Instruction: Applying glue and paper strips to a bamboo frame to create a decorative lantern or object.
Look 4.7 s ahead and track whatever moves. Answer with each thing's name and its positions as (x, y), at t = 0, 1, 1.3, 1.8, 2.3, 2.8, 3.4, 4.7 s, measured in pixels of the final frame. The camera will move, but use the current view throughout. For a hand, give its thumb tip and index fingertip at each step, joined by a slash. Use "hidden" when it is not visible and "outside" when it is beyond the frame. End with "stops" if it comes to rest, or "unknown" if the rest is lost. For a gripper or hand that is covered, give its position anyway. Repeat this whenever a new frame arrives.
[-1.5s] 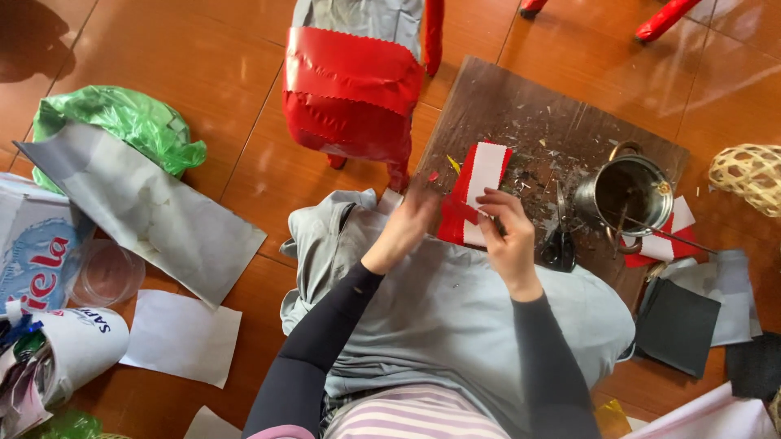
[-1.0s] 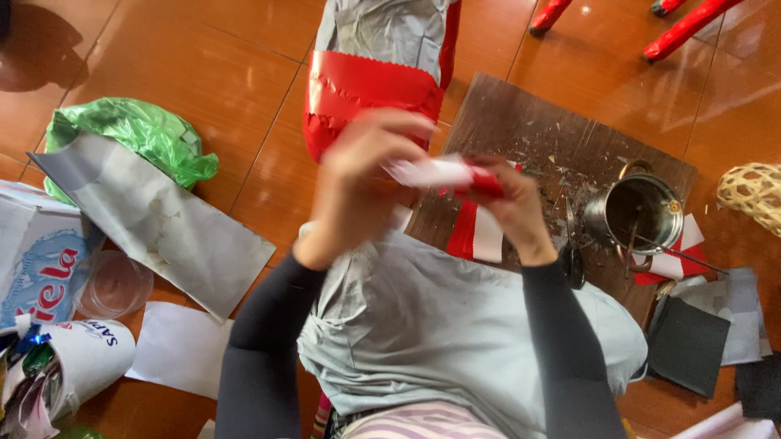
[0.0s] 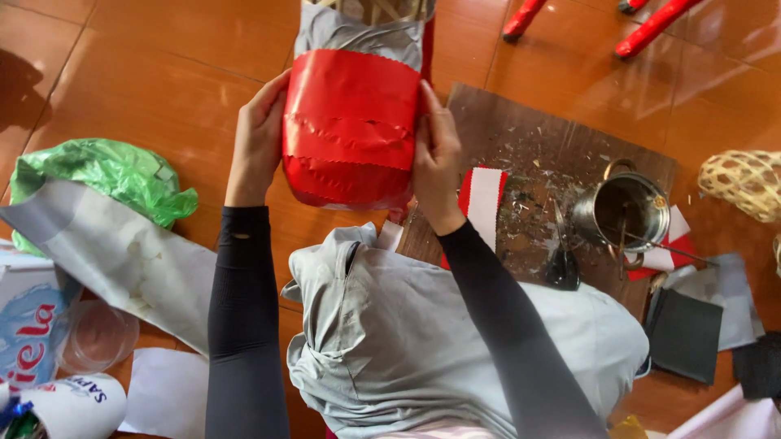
white-backed red paper strips: (481, 205) (481, 205) (481, 205) (481, 205) (487, 207) (492, 209) (497, 216) (509, 209)
left hand: (285, 92)/(296, 72) (277, 98)/(300, 75) (280, 104)/(297, 81) (336, 205)/(345, 197) (471, 235)/(466, 236) (475, 244)/(478, 236) (477, 239)/(477, 232) (485, 247)/(491, 227)
right hand: (422, 120)/(428, 80) (425, 141)/(427, 87) (411, 139)/(425, 84) (494, 237)/(500, 224) (491, 244)/(494, 230) (513, 240)/(499, 242) (494, 249)/(493, 234) (519, 239)/(515, 226)

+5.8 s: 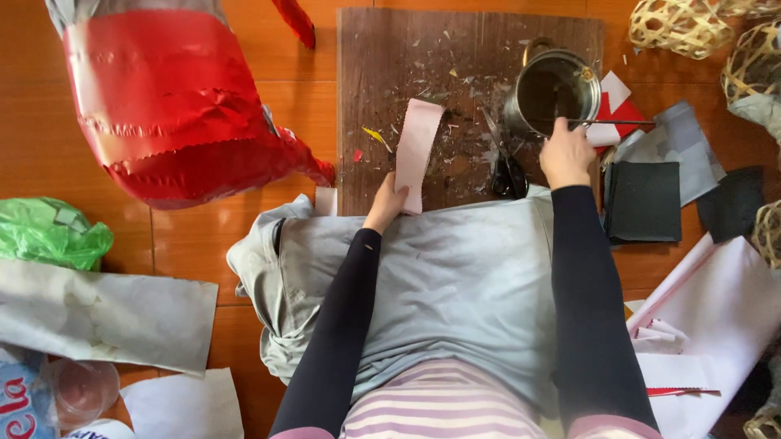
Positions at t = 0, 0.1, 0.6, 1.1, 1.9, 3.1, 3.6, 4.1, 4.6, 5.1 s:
white-backed red paper strips: (415, 152) (415, 158) (417, 155) (459, 66) (433, 113) (431, 125) (384, 153) (379, 162) stops
thin glue brush: (556, 112) (557, 115) (516, 141) (536, 118) (526, 128) (526, 128) (526, 128) (530, 124) (534, 124) (513, 142)
left hand: (406, 185)/(400, 171) (410, 198)/(405, 187) (401, 184)/(392, 167) (445, 77)/(440, 50) (414, 221)/(403, 222) (401, 202)/(401, 194) (389, 185)/(389, 183) (382, 190)/(375, 188) (378, 192)/(363, 180) (375, 187)/(378, 183)
right hand: (543, 141)/(562, 129) (551, 148)/(561, 123) (511, 167)/(510, 150) (526, 153)/(510, 150) (446, 216)/(450, 205) (427, 192)/(426, 177) (385, 227)/(391, 198) (542, 133)/(545, 119) (524, 161)/(539, 137) (516, 161)/(508, 153)

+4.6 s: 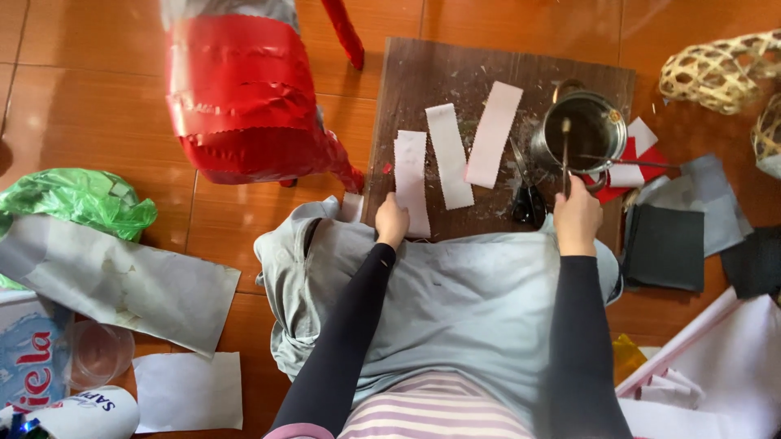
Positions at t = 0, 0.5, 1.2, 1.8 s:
thin glue brush: (566, 161) (544, 176) (421, 170) (425, 244)
left hand: (406, 208)/(394, 194) (404, 202)/(407, 200) (412, 215)/(410, 207) (407, 207)/(412, 209)
right hand: (553, 195)/(570, 174) (545, 194)/(538, 186) (441, 189)/(429, 179) (457, 271)/(446, 258)

